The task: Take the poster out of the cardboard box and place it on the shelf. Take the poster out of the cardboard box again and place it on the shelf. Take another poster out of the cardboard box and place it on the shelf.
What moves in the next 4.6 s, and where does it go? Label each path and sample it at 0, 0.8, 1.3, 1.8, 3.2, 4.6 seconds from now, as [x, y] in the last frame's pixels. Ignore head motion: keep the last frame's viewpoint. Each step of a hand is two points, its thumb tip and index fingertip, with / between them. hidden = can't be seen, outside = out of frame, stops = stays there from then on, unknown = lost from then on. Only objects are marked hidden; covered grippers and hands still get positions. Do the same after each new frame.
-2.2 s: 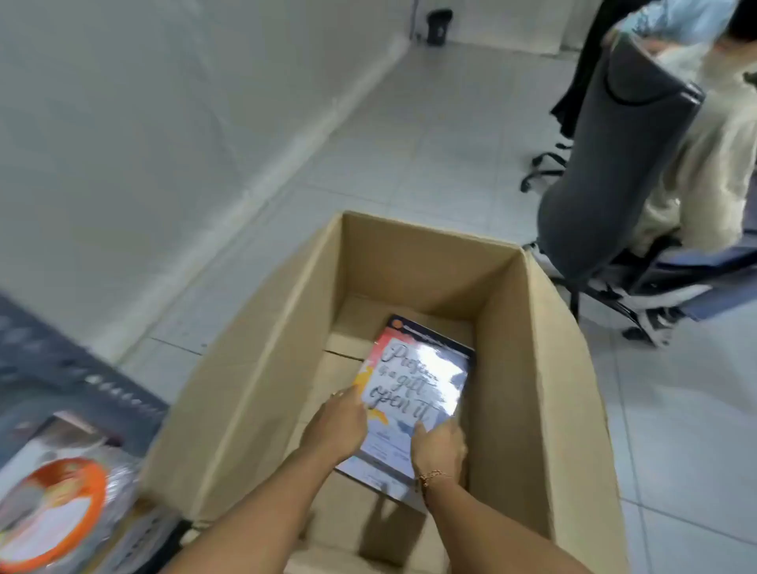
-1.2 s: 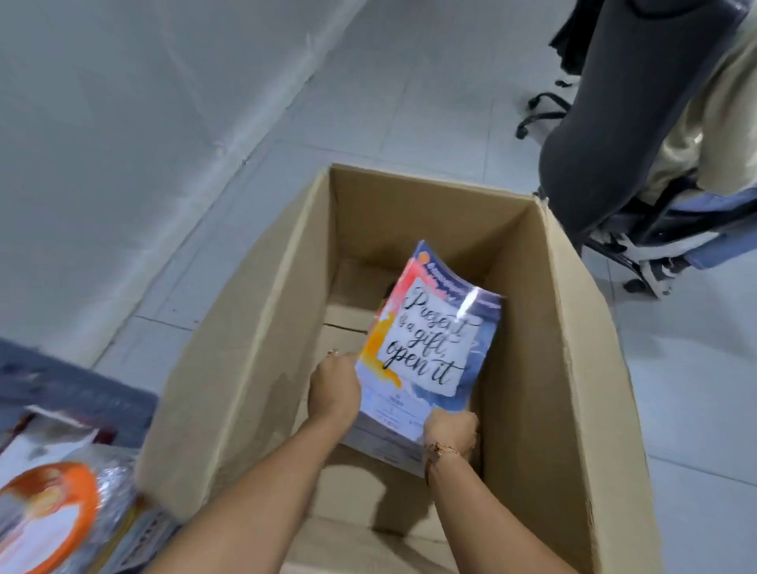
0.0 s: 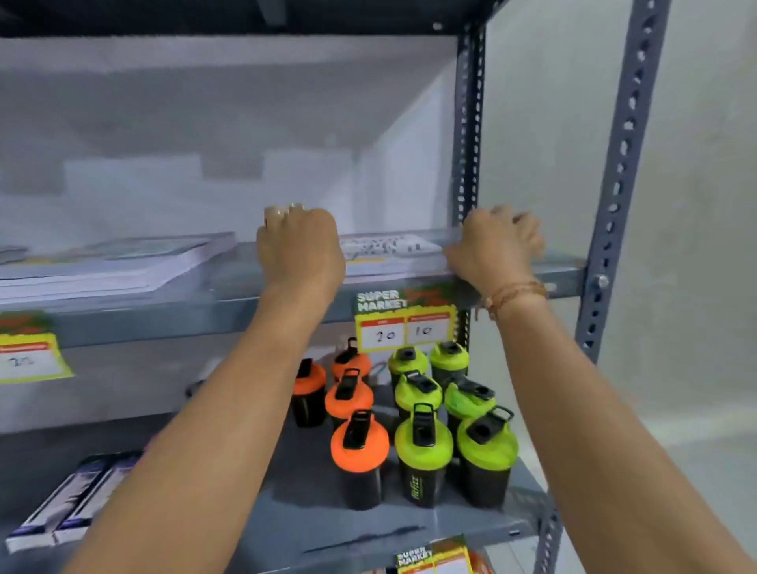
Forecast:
left hand: [318, 239]/[316, 230] outside outside [691, 542]/[690, 497] outside [584, 443]/[580, 396]
right hand: [468, 236]/[471, 224] outside outside outside outside outside

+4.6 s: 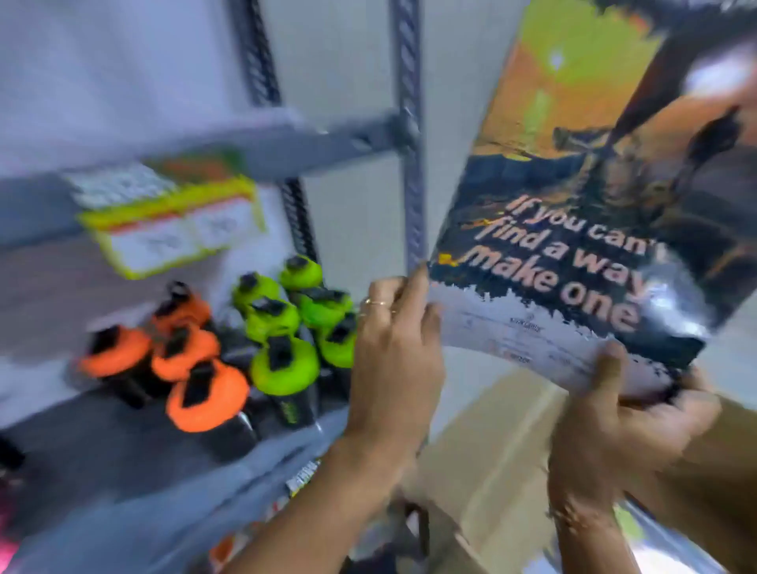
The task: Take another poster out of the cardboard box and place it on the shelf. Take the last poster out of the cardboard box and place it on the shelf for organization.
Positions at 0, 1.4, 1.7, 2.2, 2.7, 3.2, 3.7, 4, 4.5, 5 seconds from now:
"If you can't find a way" sunset poster: [662, 550] outside outside [637, 490] [376, 18] [122, 76] [82, 36] [113, 49] [72, 53] [77, 55]
left hand: [430, 305]/[420, 261] [558, 548]/[558, 542] outside/[553, 545] [559, 471]/[555, 461] [173, 167]/[115, 92] [2, 111]/[14, 135] [82, 111]/[57, 106] [78, 118]/[69, 120] [31, 141]/[3, 125] [38, 151]/[16, 127]
right hand: [615, 340]/[660, 342] outside outside [675, 547]/[702, 541] [431, 165]/[472, 122] [227, 95]/[272, 108] [236, 86]/[296, 116] [256, 114]/[276, 101] [236, 116]/[261, 107] [252, 123]/[266, 102]

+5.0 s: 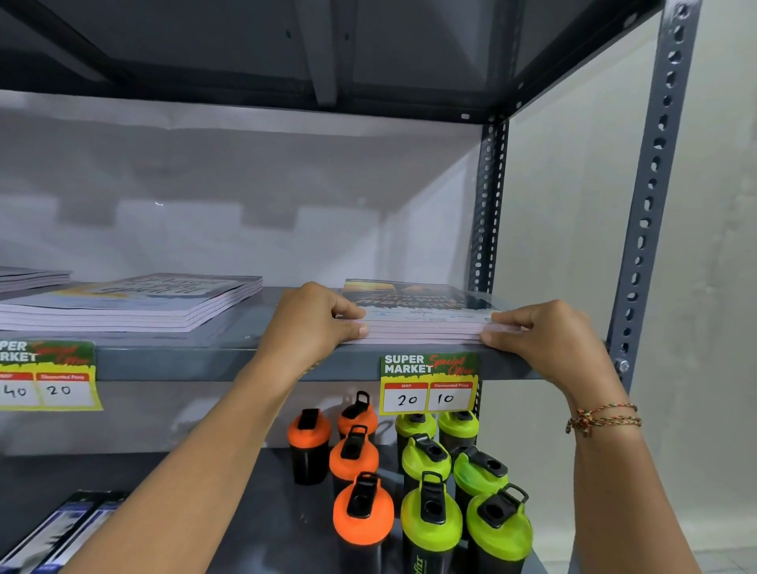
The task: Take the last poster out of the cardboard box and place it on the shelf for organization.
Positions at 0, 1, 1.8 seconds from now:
right hand: [481, 329]/[493, 312] [478, 327]/[488, 311] [500, 327]/[492, 314]

